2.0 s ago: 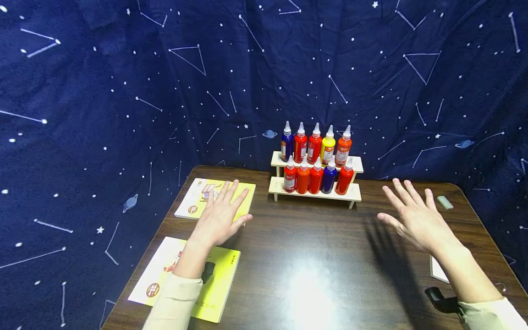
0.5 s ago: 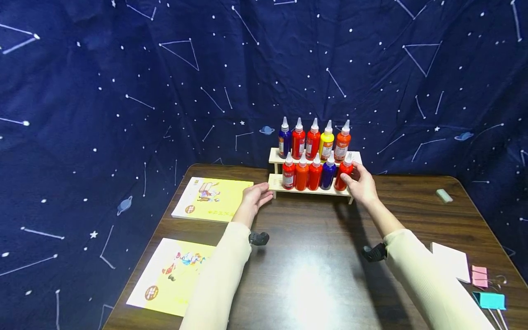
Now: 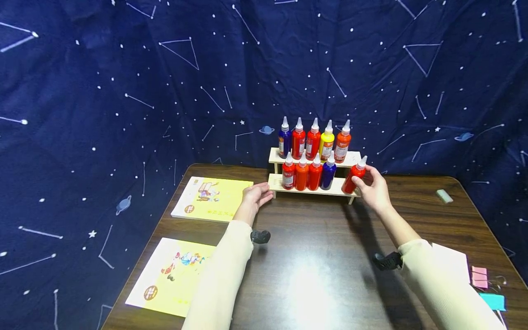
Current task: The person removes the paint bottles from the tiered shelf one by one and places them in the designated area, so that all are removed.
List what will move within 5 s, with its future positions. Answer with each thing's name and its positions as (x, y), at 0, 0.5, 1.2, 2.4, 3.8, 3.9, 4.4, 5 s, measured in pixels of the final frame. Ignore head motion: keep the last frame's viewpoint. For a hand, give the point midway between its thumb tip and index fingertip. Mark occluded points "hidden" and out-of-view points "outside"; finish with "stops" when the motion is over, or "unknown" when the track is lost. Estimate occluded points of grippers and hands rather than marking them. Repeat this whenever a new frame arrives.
red paint bottle: (355, 177) (384, 192) (381, 197) stops
dark blue paint bottle: (328, 173) (328, 173) (328, 173) (328, 173) (391, 213) (397, 212) (400, 206) (399, 206)
right hand: (345, 172) (376, 185) (375, 191) (319, 169) (381, 207) (386, 206) (388, 202) (400, 188)

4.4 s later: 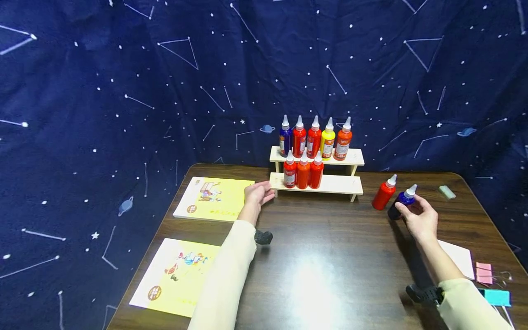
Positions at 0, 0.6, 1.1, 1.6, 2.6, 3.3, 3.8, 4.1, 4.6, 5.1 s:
red paint bottle: (316, 172) (316, 172) (316, 172) (316, 171) (350, 194) (418, 218) stops
right hand: (390, 199) (402, 185) (332, 178) (305, 170) (337, 192) (404, 213) (404, 212) (414, 205) (360, 187) (305, 173)

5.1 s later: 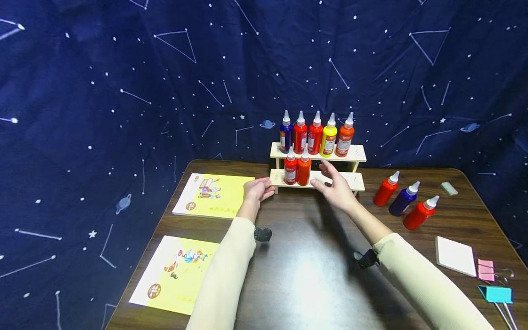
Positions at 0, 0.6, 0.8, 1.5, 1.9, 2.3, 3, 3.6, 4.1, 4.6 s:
orange paint bottle: (304, 170) (304, 169) (305, 169) (353, 199) (375, 201) stops
red paint bottle: (290, 168) (290, 168) (290, 168) (290, 168) (290, 168) (290, 168) (290, 168) (291, 166) (291, 167) (308, 190)
right hand: (306, 170) (293, 165) (293, 167) (341, 194) (364, 195) (364, 196) (354, 179) (283, 167) (280, 167) (297, 188)

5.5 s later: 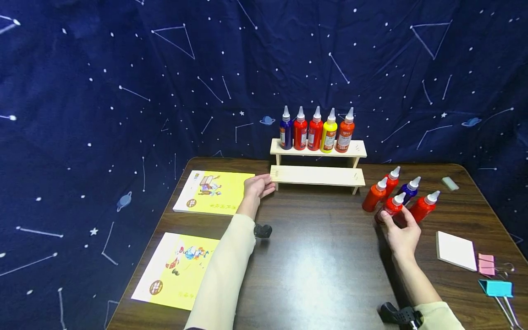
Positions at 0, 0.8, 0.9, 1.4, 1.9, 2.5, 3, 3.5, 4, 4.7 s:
orange paint bottle: (346, 132) (346, 132) (346, 132) (346, 132) (346, 132) (344, 131) (344, 136) (349, 170) (407, 224) (407, 216)
right hand: (376, 207) (382, 205) (384, 206) (368, 190) (338, 150) (338, 130) (333, 134) (341, 170) (395, 218) (396, 212)

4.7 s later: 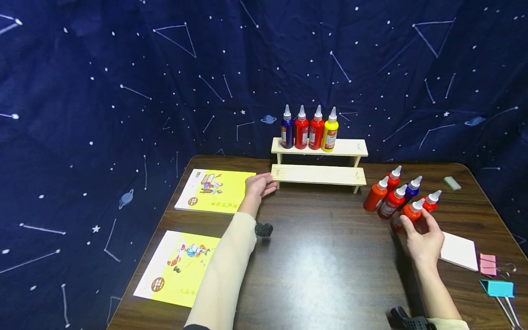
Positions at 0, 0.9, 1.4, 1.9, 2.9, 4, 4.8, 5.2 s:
yellow paint bottle: (330, 130) (330, 130) (330, 130) (331, 130) (364, 200) stops
right hand: (398, 211) (381, 172) (325, 132) (319, 133) (351, 199) (348, 193) (309, 128) (306, 133)

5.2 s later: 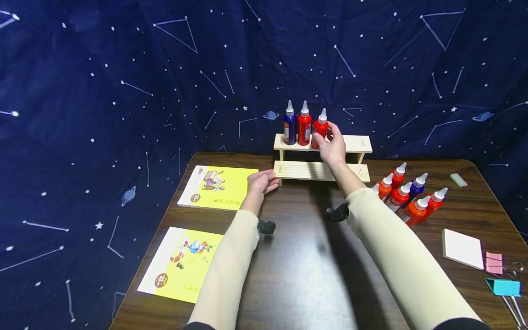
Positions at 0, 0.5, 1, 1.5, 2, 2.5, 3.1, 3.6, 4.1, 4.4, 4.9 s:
red paint bottle: (320, 129) (325, 173) (369, 217) (387, 214) (386, 209) (386, 204) stops
red paint bottle: (304, 126) (304, 126) (304, 126) (304, 126) (304, 126) (304, 126) (304, 126) (304, 126) (305, 123) (306, 127) (308, 172)
right hand: (308, 129) (313, 172) (356, 214) (374, 212) (374, 208) (382, 212) (334, 172) (300, 131) (293, 127) (295, 131) (297, 173)

